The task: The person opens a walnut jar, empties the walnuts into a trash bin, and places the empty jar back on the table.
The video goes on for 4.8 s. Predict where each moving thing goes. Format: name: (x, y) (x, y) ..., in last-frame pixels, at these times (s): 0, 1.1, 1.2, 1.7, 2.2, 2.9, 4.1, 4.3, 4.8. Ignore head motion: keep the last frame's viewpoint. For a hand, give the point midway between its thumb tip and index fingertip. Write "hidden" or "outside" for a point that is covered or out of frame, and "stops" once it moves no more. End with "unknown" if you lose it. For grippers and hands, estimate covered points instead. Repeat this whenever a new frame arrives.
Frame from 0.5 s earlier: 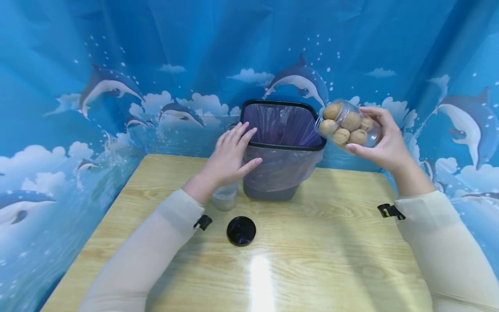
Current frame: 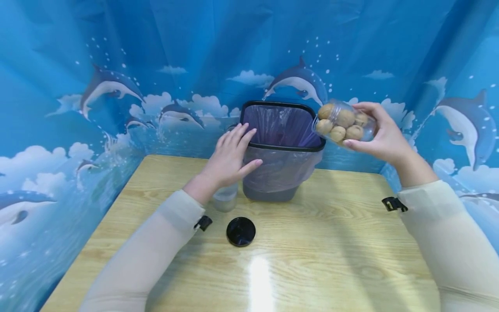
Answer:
clear plastic jar: (345, 124) (339, 125) (339, 125) (338, 124) (339, 123) (338, 122) stops
bunch of walnuts: (345, 124) (336, 126) (336, 126) (334, 127) (335, 127) (337, 125) (331, 126) stops
right hand: (349, 124) (341, 124) (341, 124) (338, 123) (337, 121) (337, 120) (335, 120) stops

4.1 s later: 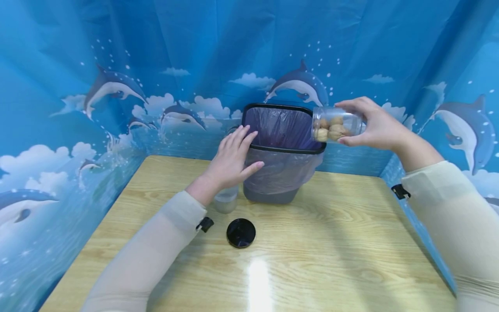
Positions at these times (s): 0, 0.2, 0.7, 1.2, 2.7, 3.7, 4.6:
clear plastic jar: (339, 124) (339, 124) (336, 124) (331, 123) (325, 123) (324, 121) (323, 126)
bunch of walnuts: (331, 129) (332, 129) (331, 128) (330, 129) (319, 130) hidden hidden
right hand: (336, 123) (335, 123) (333, 122) (331, 122) (326, 122) (325, 118) (325, 124)

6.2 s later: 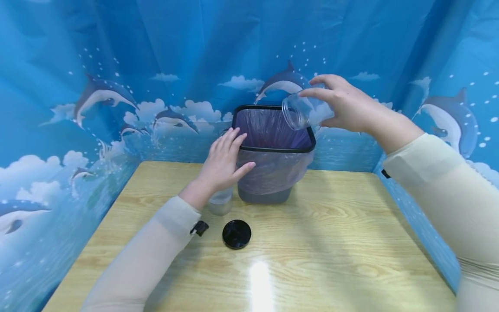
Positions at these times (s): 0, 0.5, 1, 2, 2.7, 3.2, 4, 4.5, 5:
clear plastic jar: (307, 107) (309, 125) (310, 126) (315, 126) (326, 129) (333, 133) (340, 147) (336, 155) (327, 171)
right hand: (311, 114) (311, 124) (313, 126) (318, 130) (327, 134) (334, 137) (343, 153) (343, 161) (331, 176)

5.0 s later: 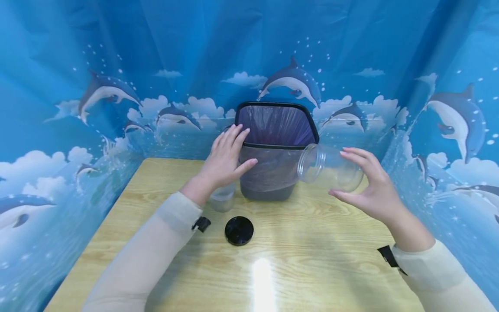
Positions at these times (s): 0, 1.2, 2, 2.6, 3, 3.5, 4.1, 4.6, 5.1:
clear plastic jar: (331, 168) (315, 193) (305, 202) (303, 204) (302, 205) (303, 207) stops
right hand: (334, 173) (321, 200) (312, 206) (309, 209) (308, 210) stops

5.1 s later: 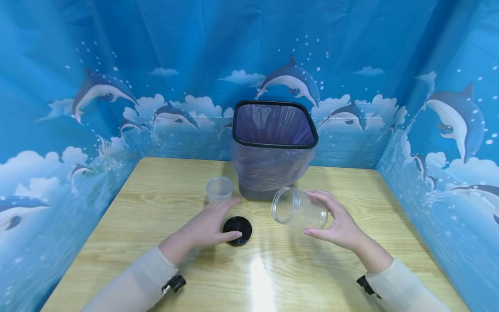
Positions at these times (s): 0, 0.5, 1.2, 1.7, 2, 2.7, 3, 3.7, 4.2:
clear plastic jar: (300, 210) (299, 210) (297, 212) (297, 212) (297, 212) (296, 211) (294, 212) (289, 212) (287, 214)
black round jar lid: (237, 231) (237, 231) (238, 231) (238, 232) (240, 231) (248, 224) (249, 218) (250, 214) (251, 215)
left hand: (239, 216) (235, 226) (237, 230) (238, 233) (240, 231) (248, 224) (249, 219) (251, 213) (253, 214)
right hand: (306, 213) (304, 214) (302, 216) (302, 217) (303, 216) (302, 215) (300, 215) (295, 215) (292, 217)

